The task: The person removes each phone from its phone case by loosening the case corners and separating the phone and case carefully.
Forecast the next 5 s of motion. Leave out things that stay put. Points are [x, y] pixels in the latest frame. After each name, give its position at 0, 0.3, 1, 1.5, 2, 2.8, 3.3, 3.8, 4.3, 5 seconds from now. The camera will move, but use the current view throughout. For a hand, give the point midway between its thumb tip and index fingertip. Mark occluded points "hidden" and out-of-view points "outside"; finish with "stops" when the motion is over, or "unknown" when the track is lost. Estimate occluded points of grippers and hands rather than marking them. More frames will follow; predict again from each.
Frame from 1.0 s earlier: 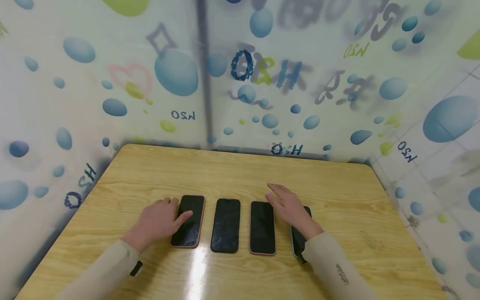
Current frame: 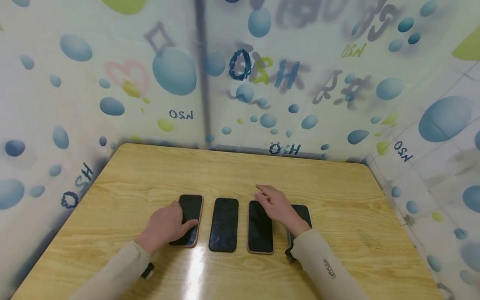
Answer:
black-screen smartphone: [187, 219] [188, 219] [194, 215] [213, 209] [226, 210] [235, 204] [236, 205] [236, 204] [235, 204] [231, 198]
pink phone case: [187, 221] [187, 220] [193, 215] [213, 209] [226, 211] [235, 204] [236, 206] [235, 205] [235, 205] [231, 199]
left hand: [182, 216] [180, 216] [185, 210] [201, 204] [216, 205] [223, 211] [224, 214] [224, 214] [222, 214] [217, 207]
right hand: [252, 189] [252, 189] [247, 191] [240, 189] [237, 191] [246, 186] [246, 186] [247, 185] [246, 187] [241, 187]

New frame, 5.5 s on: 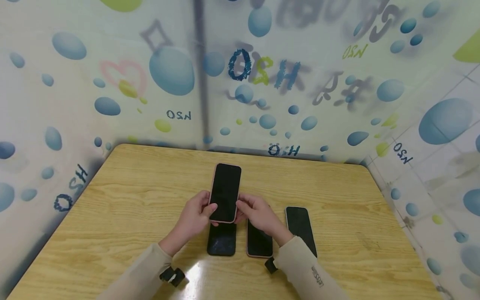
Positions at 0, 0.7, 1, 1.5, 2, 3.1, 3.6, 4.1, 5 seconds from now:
pink phone case: [225, 194] [222, 192] [222, 192] [223, 192] [220, 192] [219, 193] [223, 195] [221, 193] [207, 196]
left hand: [212, 203] [211, 200] [211, 201] [211, 202] [209, 201] [207, 201] [209, 204] [208, 203] [202, 205]
right hand: [228, 203] [223, 208] [224, 209] [224, 210] [222, 208] [222, 219] [218, 217] [223, 217] [229, 217]

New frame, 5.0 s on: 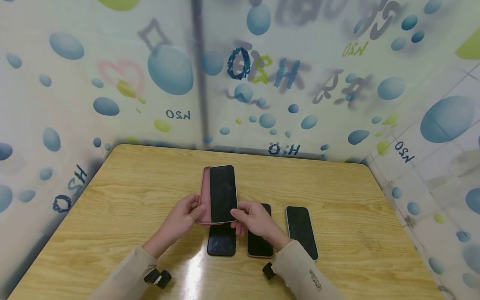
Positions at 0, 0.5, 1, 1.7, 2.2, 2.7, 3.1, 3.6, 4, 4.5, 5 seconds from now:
black-screen smartphone: [223, 194] [227, 190] [231, 184] [230, 178] [225, 174] [220, 173] [220, 172] [219, 172] [215, 169] stops
pink phone case: [206, 196] [205, 196] [200, 197] [191, 203] [191, 205] [193, 206] stops
left hand: [202, 205] [196, 206] [189, 208] [180, 214] [179, 216] stops
right hand: [228, 217] [231, 211] [235, 205] [233, 196] [228, 190] [222, 186] [220, 186] [220, 187] [218, 186] [218, 185] [229, 183]

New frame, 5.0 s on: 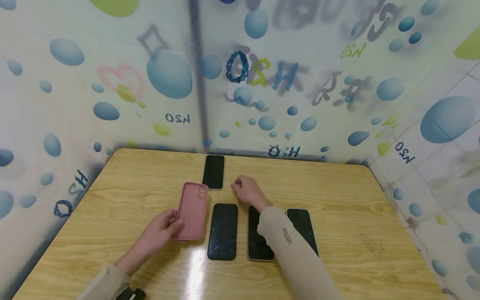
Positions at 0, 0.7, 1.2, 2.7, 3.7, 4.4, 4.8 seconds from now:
pink phone case: [192, 212] [191, 219] [186, 223] [179, 220] stops
left hand: [179, 221] [178, 226] [174, 232] [210, 233] [218, 236] [217, 229] [213, 229]
right hand: [229, 185] [241, 191] [246, 191] [245, 191] [241, 191] [239, 192] [238, 194]

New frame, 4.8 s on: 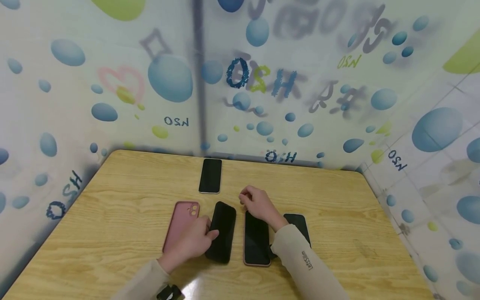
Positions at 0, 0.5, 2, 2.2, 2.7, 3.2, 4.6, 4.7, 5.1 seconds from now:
black-screen smartphone: [221, 232] [219, 222] [221, 214] [221, 216] [222, 218] [223, 218] [222, 218] [223, 218] [221, 213]
black phone case: [221, 232] [219, 222] [221, 215] [221, 217] [222, 219] [223, 219] [222, 219] [223, 218] [220, 214]
left hand: [210, 233] [205, 223] [211, 224] [211, 227] [213, 230] [213, 229] [212, 228] [212, 229] [209, 225]

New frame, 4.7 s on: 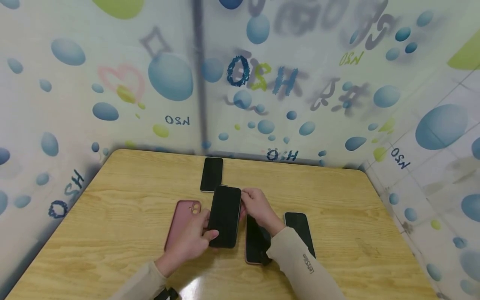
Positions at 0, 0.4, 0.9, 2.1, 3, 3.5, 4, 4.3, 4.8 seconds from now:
black-screen smartphone: [224, 217] [222, 212] [219, 207] [219, 203] stops
black phone case: [224, 217] [221, 213] [219, 208] [219, 204] stops
left hand: [213, 228] [210, 224] [209, 219] [209, 215] [207, 212] [207, 213] [208, 217] [209, 216] [211, 214]
right hand: [234, 198] [231, 195] [226, 211] [223, 225] [222, 226] [223, 231] [219, 230] [223, 230] [221, 226]

